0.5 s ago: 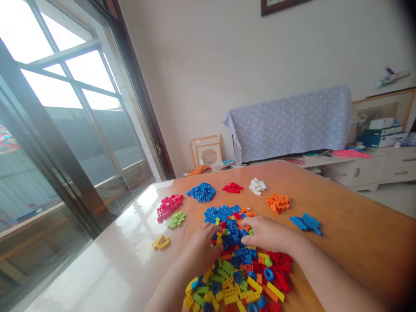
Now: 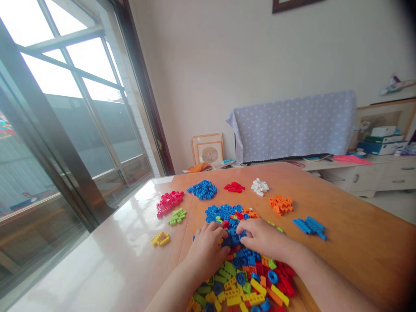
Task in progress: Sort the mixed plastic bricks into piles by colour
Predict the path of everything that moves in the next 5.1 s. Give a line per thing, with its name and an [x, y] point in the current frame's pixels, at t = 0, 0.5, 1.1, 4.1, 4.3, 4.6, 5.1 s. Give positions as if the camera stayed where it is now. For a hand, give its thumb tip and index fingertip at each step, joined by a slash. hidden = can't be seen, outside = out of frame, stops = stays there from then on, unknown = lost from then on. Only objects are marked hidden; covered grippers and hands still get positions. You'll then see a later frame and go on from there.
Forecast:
small blue brick: [238, 234] [239, 237] [227, 229] hidden hidden hidden hidden
left hand: [227, 252]/[230, 241] [225, 237]/[229, 237] [227, 228]/[227, 241] unknown
right hand: [246, 241]/[240, 237] [246, 242]/[240, 240] [235, 241]/[230, 229] [240, 226]/[239, 225] [240, 225]/[239, 225] [242, 222]/[239, 224] [248, 225]/[243, 227]

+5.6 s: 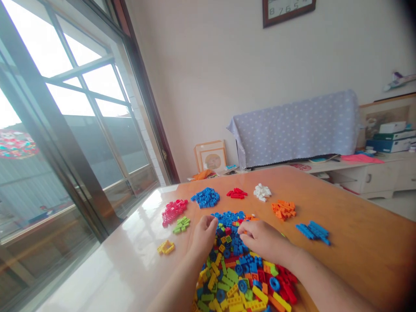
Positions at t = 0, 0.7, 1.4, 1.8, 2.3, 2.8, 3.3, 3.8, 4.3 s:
small orange brick: hidden hidden hidden hidden [251, 231] [245, 236] [246, 234] [251, 216] [285, 203]
left hand: [218, 219]/[217, 223] [219, 224]/[220, 224] [221, 240]/[225, 235] [224, 241]/[227, 239] [223, 240]/[227, 238] [225, 243]/[231, 241] stops
right hand: [244, 236]/[241, 238] [241, 234]/[238, 237] [260, 223]/[256, 222] [256, 235]/[251, 238] [262, 234]/[255, 234] [255, 241]/[250, 240] [253, 239]/[252, 238] [256, 221]/[254, 218] [285, 204]/[287, 201]

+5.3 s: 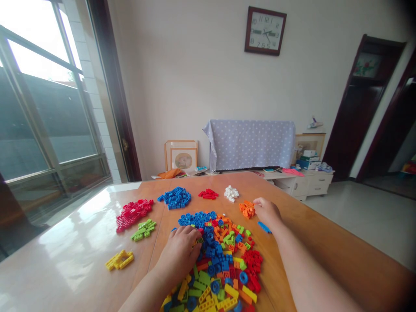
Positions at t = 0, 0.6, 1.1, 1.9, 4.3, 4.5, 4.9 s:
right hand: [257, 207]/[254, 205] [248, 215]/[252, 214] [268, 197]/[266, 195] [274, 229]/[271, 217] [221, 234]/[216, 229] [221, 231]/[215, 227] [225, 224]/[221, 222]

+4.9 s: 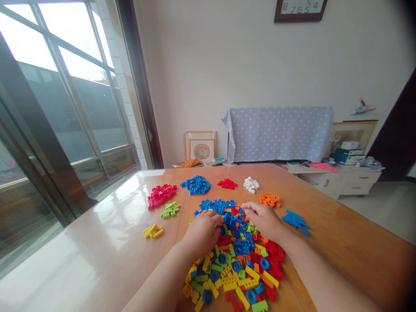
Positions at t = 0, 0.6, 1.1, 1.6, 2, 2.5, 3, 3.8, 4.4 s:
small blue brick: hidden hidden [223, 219] [229, 220] [228, 221] [201, 203] [193, 204] [193, 199] [198, 197]
left hand: [219, 231]/[224, 228] [221, 228]/[224, 229] [222, 218]/[223, 223] [229, 224]/[229, 225] [224, 226]/[227, 225] [200, 207]/[202, 207] [193, 204]/[193, 205] [193, 203]/[193, 200] [195, 199]/[197, 198]
right hand: [246, 212]/[241, 210] [246, 210]/[242, 213] [241, 215]/[237, 217] [233, 224]/[231, 228] [233, 225]/[231, 228] [238, 217]/[236, 222] [240, 215]/[240, 223] [242, 212]/[243, 221] [241, 211]/[240, 220]

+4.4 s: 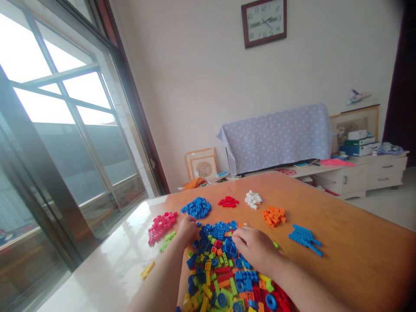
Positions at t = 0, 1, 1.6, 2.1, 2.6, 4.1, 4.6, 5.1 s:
small blue brick: hidden hidden hidden hidden hidden [241, 256] [230, 242] [226, 241]
left hand: [195, 226]/[197, 224] [197, 227]/[198, 224] [194, 250]/[195, 241] [198, 251]/[201, 242] [208, 260]/[215, 254] [225, 271]/[235, 258] [229, 266]/[230, 246] [226, 257]/[228, 245]
right hand: [237, 237]/[238, 247] [236, 238]/[240, 248] [239, 236]/[238, 243] [250, 241]/[245, 243] [266, 255]/[261, 256] [249, 265]/[244, 259] [231, 243]/[236, 257] [230, 238]/[231, 255]

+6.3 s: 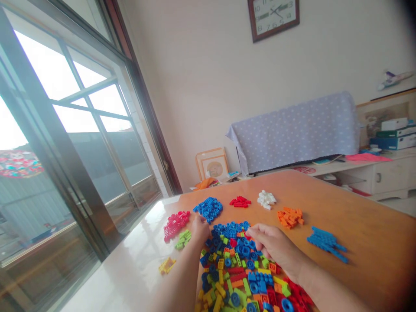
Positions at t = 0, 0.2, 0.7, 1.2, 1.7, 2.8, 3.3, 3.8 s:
small blue brick: hidden hidden hidden [209, 238] [210, 229] [207, 231] [205, 225] hidden
left hand: [210, 225]/[208, 221] [210, 225]/[209, 222] [209, 227]/[208, 222] [210, 245]/[209, 238] [209, 227]/[213, 224] [205, 231]/[204, 226] [206, 222]/[204, 227] [203, 210]/[203, 212]

